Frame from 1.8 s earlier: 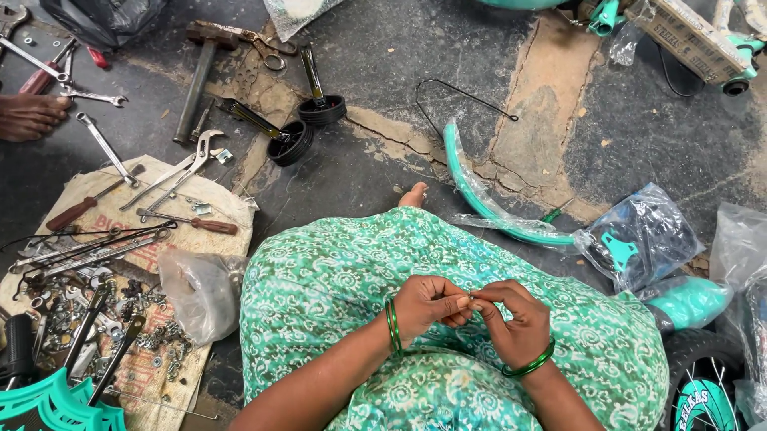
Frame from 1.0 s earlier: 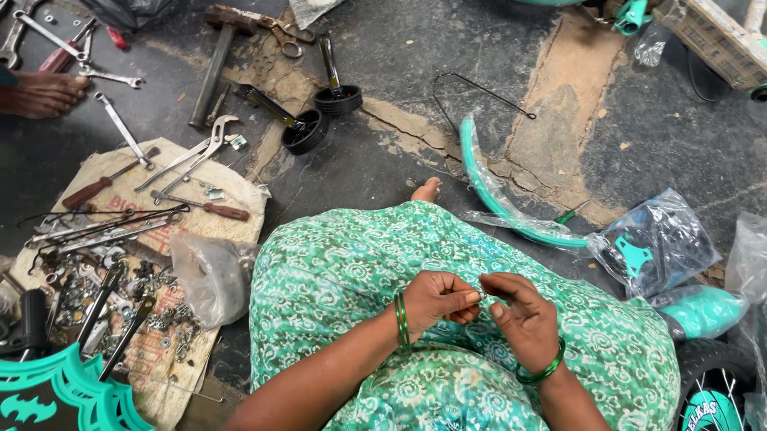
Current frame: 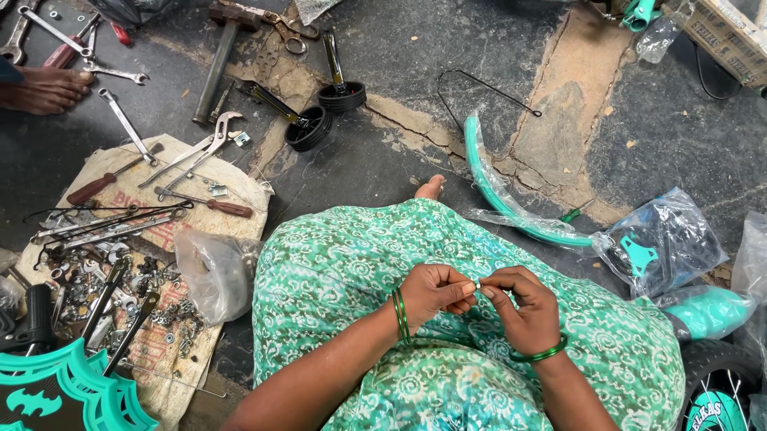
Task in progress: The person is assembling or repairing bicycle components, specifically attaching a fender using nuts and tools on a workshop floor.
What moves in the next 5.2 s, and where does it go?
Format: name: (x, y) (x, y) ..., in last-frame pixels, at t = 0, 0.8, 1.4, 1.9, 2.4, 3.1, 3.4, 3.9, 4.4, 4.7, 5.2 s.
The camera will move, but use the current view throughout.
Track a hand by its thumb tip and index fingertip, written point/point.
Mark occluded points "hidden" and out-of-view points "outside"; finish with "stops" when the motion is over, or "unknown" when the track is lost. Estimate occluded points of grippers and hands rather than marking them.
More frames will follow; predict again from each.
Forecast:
small metal bolt: (476, 285) (474, 284) (470, 282) (470, 286) (474, 285) (473, 281) (478, 279) (488, 278) stops
left hand: (470, 285)/(472, 290) (466, 282)/(468, 288) (463, 281)/(467, 286) (463, 283)/(468, 287) (462, 279)/(468, 282) (464, 276)/(469, 276) (444, 291)/(447, 269) (249, 273)/(249, 269) (256, 286)/(233, 275) (243, 291)/(213, 278) (202, 281)/(200, 287)
right hand: (487, 287)/(486, 281) (478, 292)/(474, 279) (476, 286)/(478, 276) (470, 294)/(474, 277) (494, 290)/(490, 275) (478, 289)/(477, 278) (488, 279)/(483, 277) (499, 273)/(491, 271) stops

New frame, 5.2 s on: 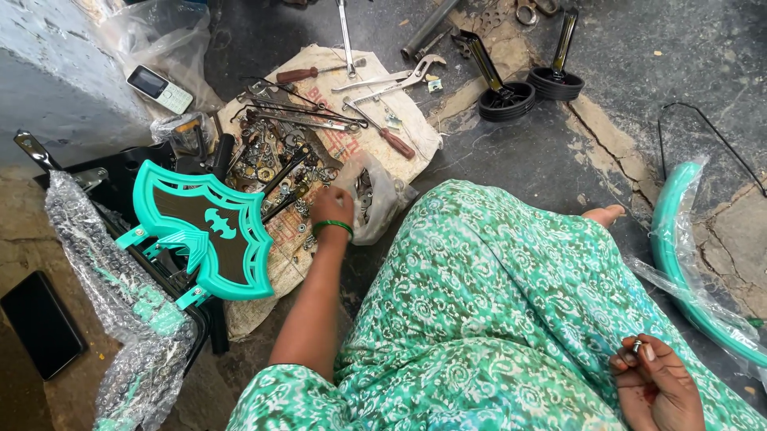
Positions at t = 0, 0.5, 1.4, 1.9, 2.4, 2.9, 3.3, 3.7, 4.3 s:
small metal bolt: (636, 346) (640, 346) (651, 343) (657, 341) (606, 341) (611, 343) (609, 346) (606, 339) (601, 344)
flat metal washer: hidden hidden hidden (607, 322) (607, 341) (609, 342) (610, 343) (607, 336) (601, 343)
left hand: (350, 194)/(345, 198) (364, 202)/(366, 200) (417, 188)/(414, 185) (596, 319)/(597, 321) (603, 337)/(598, 340) (606, 340)/(594, 335) (605, 344)/(595, 337) (603, 337)/(603, 332) (596, 337)/(595, 341)
right hand: (652, 348)/(642, 342) (656, 347)/(646, 345) (659, 344)/(650, 342) (668, 347)/(663, 346) (629, 343)/(619, 330) (626, 346)/(610, 333) (615, 355)/(610, 335) (613, 350)/(612, 334) (608, 351)/(606, 341)

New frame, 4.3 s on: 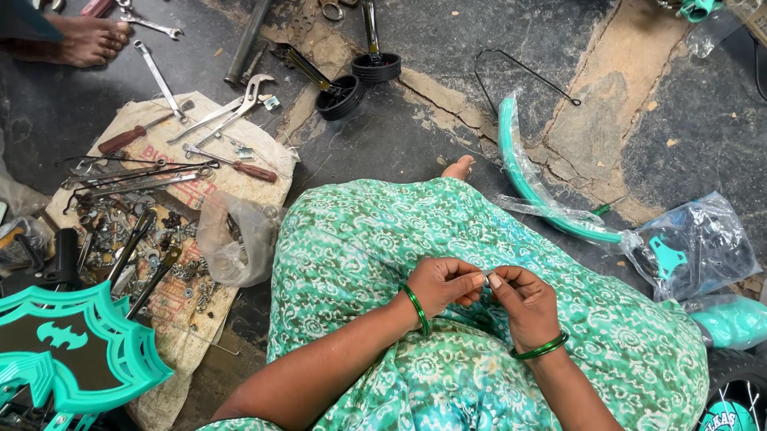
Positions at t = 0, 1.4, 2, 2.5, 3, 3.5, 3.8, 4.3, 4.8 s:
teal fender in plastic wrap: (530, 195) (528, 200) (565, 151) (499, 219) (485, 234) (460, 240) (444, 228) (459, 198) (464, 189)
small metal bolt: (487, 279) (421, 212) (423, 206) (424, 202) (410, 198) stops
flat metal washer: (487, 278) (421, 211) (423, 206) (424, 202) (410, 198) (416, 194) stops
left hand: (478, 276)/(482, 278) (417, 212)/(419, 219) (426, 213)/(428, 220) (412, 200)/(416, 203) (406, 202)/(407, 199) (407, 195)/(411, 192) (407, 194)/(414, 195) (403, 189)/(401, 191) (414, 199)/(409, 197)
right hand: (495, 282)/(492, 274) (585, 251)/(600, 222) (586, 248)/(585, 238) (566, 267)/(560, 252) (532, 279)/(519, 261) (471, 228)/(470, 231) (429, 233)/(417, 196) (465, 202)/(460, 201) (471, 206)/(461, 194)

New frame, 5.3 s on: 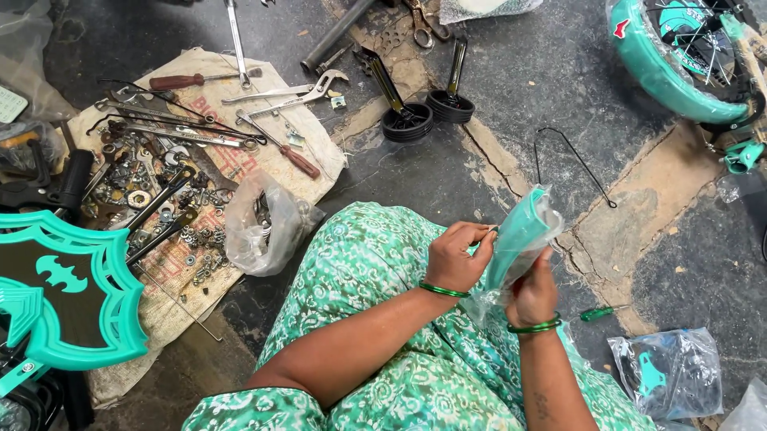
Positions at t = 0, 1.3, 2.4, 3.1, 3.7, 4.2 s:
teal fender in plastic wrap: (515, 242) (562, 291) (627, 263) (617, 272) (598, 270) (598, 270)
small metal bolt: (494, 229) hidden (597, 262) (585, 257) (569, 256) (571, 255)
flat metal washer: (494, 227) hidden (597, 262) (585, 257) (569, 256) (571, 255)
left hand: (492, 235)/(489, 234) (497, 241)/(499, 233) (575, 271)/(590, 256) (570, 261)/(577, 250) (560, 261)/(561, 249) (555, 264)/(564, 250)
right hand: (544, 251)/(521, 236) (501, 286)/(525, 254) (627, 289)/(613, 281) (633, 294)/(617, 284) (569, 282)/(580, 270) (568, 278)/(582, 266)

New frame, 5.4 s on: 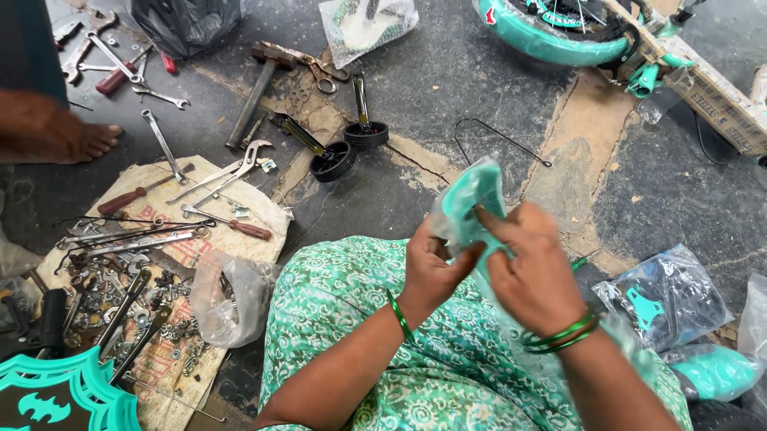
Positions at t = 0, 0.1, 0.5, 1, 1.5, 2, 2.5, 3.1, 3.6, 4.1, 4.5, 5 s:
teal fender in plastic wrap: (489, 245) (508, 306) (515, 320) (510, 322) (510, 324) (512, 328) (515, 332) (513, 332) (513, 334) (509, 344) (502, 347) (494, 348)
left hand: (479, 252)/(464, 222) (472, 250)/(467, 227) (482, 262)/(481, 247) (477, 254)/(477, 254) (476, 257)/(475, 255) (474, 261)/(472, 240) (481, 267)/(478, 270) (479, 261)/(456, 219) (474, 264)/(465, 237) (470, 259)/(460, 227) (471, 261)/(455, 221) (469, 266)/(460, 244)
right hand: (502, 244)/(481, 213) (522, 249)/(490, 222) (500, 252)/(522, 241) (492, 252)/(494, 252) (490, 256)/(491, 252) (488, 264)/(495, 263) (491, 269)/(493, 263) (486, 272)/(491, 261) (489, 275)/(489, 266) (477, 279)/(484, 270) (476, 278)/(483, 271) (470, 279)/(483, 275)

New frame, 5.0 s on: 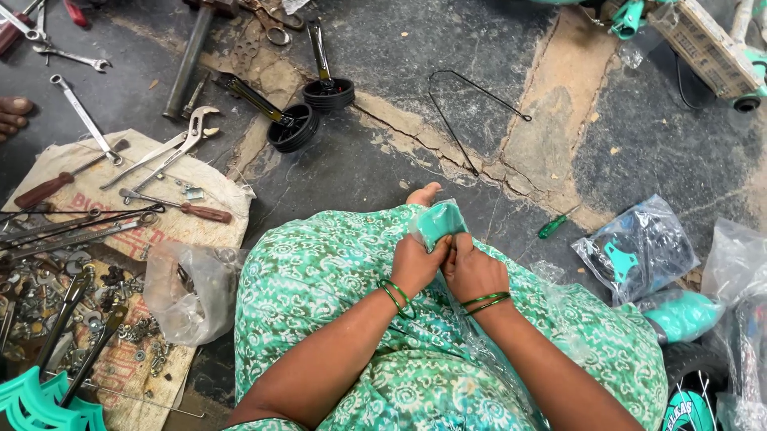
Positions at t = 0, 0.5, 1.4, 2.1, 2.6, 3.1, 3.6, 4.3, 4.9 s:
teal fender in plastic wrap: (477, 321) (487, 332) (500, 322) stops
left hand: (450, 239)/(440, 216) (456, 253)/(447, 257) (456, 240)/(453, 252) (465, 259)/(457, 261) (462, 258)/(453, 262) (460, 260)/(453, 260) (462, 263)/(456, 258) (461, 264)/(456, 258) (463, 259)/(455, 252)
right hand: (451, 252)/(464, 247) (459, 267)/(466, 257) (478, 270)/(481, 261) (478, 257)/(495, 241) (470, 263)/(484, 242) (469, 266)/(477, 260) (469, 262)/(482, 263) (474, 263)/(478, 258) (470, 267)/(474, 259)

